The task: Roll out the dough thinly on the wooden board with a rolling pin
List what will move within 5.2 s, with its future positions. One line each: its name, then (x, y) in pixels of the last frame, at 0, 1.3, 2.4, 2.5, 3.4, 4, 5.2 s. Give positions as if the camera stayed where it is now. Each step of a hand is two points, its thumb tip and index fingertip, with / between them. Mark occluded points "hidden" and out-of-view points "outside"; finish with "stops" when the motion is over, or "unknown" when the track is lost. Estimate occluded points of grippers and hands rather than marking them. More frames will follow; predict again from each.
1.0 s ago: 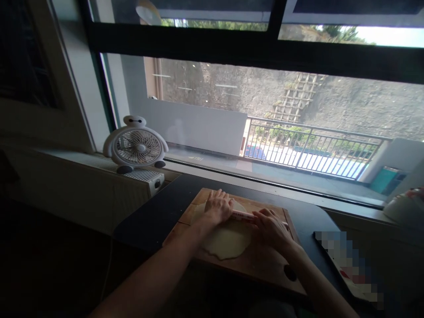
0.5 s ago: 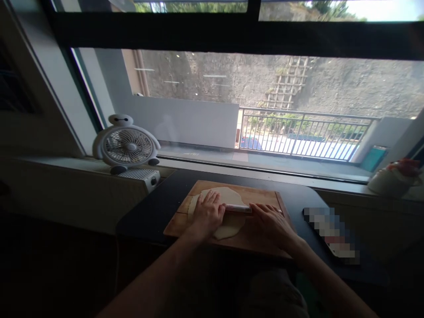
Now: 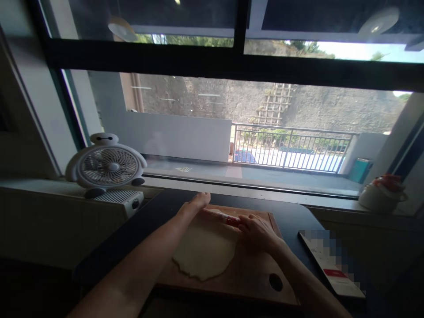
wooden rolling pin: (233, 221) (253, 226) (243, 231) (242, 236) (236, 247) (244, 234) (235, 236)
flat sheet of dough: (207, 245) (220, 244) (199, 242) (199, 242) (199, 242) (199, 242) (195, 242)
left hand: (213, 201)/(210, 196) (211, 213)/(209, 214) (229, 211)/(231, 213) (226, 215)/(228, 216) (213, 226)/(212, 216) (233, 207)/(227, 204) (187, 218)/(187, 215)
right hand: (243, 225)/(242, 222) (268, 237)/(263, 235) (255, 242)/(252, 236) (255, 250)/(249, 237) (257, 268)/(245, 249) (262, 250)/(255, 239) (255, 249)/(249, 243)

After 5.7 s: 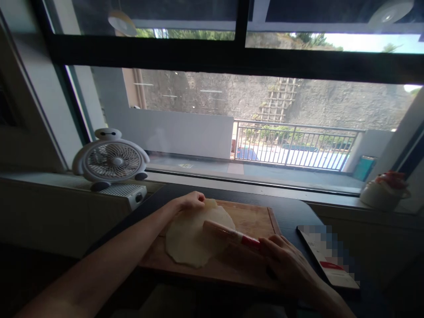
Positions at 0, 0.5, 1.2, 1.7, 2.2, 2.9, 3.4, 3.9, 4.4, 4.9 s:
wooden rolling pin: (243, 239) (225, 224) (225, 222) (223, 225) (224, 225) (225, 215) (225, 220) (225, 218) (226, 217) (224, 221)
left hand: (203, 208)/(205, 208) (220, 212)/(221, 211) (220, 206)/(218, 202) (217, 219)/(215, 207) (219, 216)/(218, 207) (223, 204)/(218, 198) (222, 206)/(218, 201) (222, 205)/(217, 199) (223, 204)/(216, 198) (221, 209)/(215, 202)
right hand: (269, 254)/(260, 252) (241, 233)/(237, 231) (237, 208)/(239, 206) (234, 223)/(235, 220) (235, 218)/(237, 216) (236, 205)/(238, 207) (236, 210)/(238, 212) (237, 208)/(239, 210) (237, 209)/(239, 213) (237, 213)/(239, 216)

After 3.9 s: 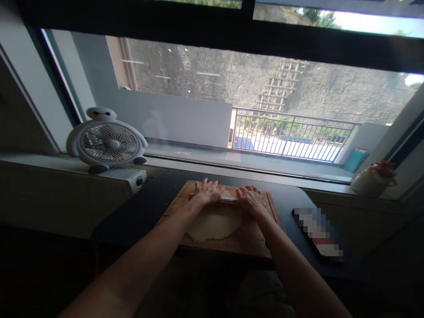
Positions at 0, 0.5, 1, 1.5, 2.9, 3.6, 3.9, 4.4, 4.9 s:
wooden rolling pin: (227, 201) (227, 200) (226, 204) (228, 199) (227, 199) (226, 194) (225, 206) (224, 199) (224, 209)

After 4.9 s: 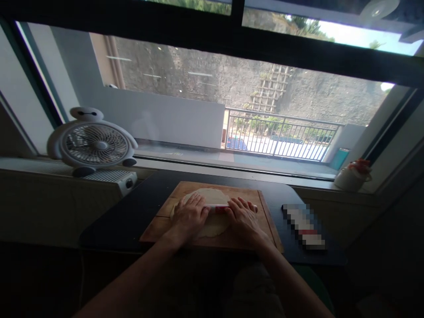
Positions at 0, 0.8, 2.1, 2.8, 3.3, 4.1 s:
wooden rolling pin: (217, 208) (229, 196) (213, 201) (208, 202) (211, 204) (202, 202)
left hand: (208, 208)/(207, 200) (201, 189)/(195, 190) (205, 205)/(205, 200) (196, 219)/(202, 202) (199, 223)/(205, 207) (193, 218)/(196, 203)
right hand: (229, 209)/(227, 203) (241, 206)/(239, 204) (217, 184)/(217, 186) (206, 181)/(203, 185) (215, 183)/(211, 188) (208, 180)/(205, 185)

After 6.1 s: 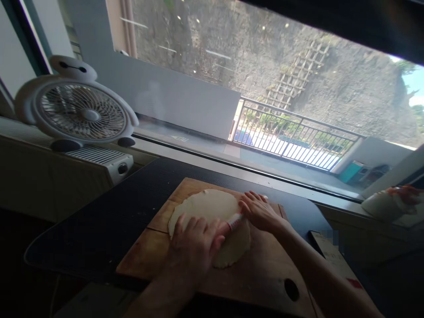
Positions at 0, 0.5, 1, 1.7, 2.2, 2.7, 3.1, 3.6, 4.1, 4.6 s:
wooden rolling pin: (231, 224) (243, 234) (224, 216) (232, 224) (231, 217) (244, 247) (268, 238) (235, 217) (230, 236) (212, 217)
flat sheet of dough: (209, 224) (209, 224) (209, 224) (209, 224) (209, 224) (209, 227) (212, 220) (211, 239) stops
left hand: (218, 235)/(220, 222) (225, 247)/(229, 234) (218, 221)/(215, 215) (222, 227)/(219, 220) (218, 204)/(213, 207) (225, 196)/(214, 193) (219, 186)/(213, 187) (203, 191)/(202, 190) (215, 232)/(215, 222) (199, 227)/(203, 212)
right hand: (240, 203)/(238, 201) (255, 230)/(254, 211) (231, 200)/(229, 198) (236, 209)/(235, 204) (236, 202)/(236, 201) (262, 255)/(247, 242) (281, 247)/(269, 236) (234, 211)/(229, 210) (229, 225)/(229, 209) (209, 184)/(213, 179)

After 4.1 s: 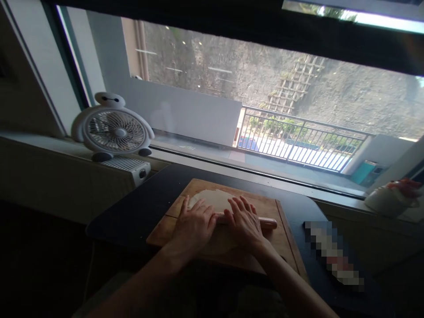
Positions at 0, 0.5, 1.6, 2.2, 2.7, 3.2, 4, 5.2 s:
wooden rolling pin: (229, 219) (215, 207) (227, 231) (223, 225) (210, 208) (238, 238) (252, 217) (199, 220)
left hand: (216, 215)/(217, 209) (204, 213)/(207, 201) (215, 246)/(224, 229) (210, 239)/(216, 222) (202, 216)/(200, 211) unknown
right hand: (228, 210)/(228, 200) (212, 180)/(215, 177) (238, 224)/(237, 208) (227, 210)/(226, 200) (209, 189)/(208, 188) (257, 234)/(246, 217) (269, 225)/(263, 220) (215, 198)/(216, 193)

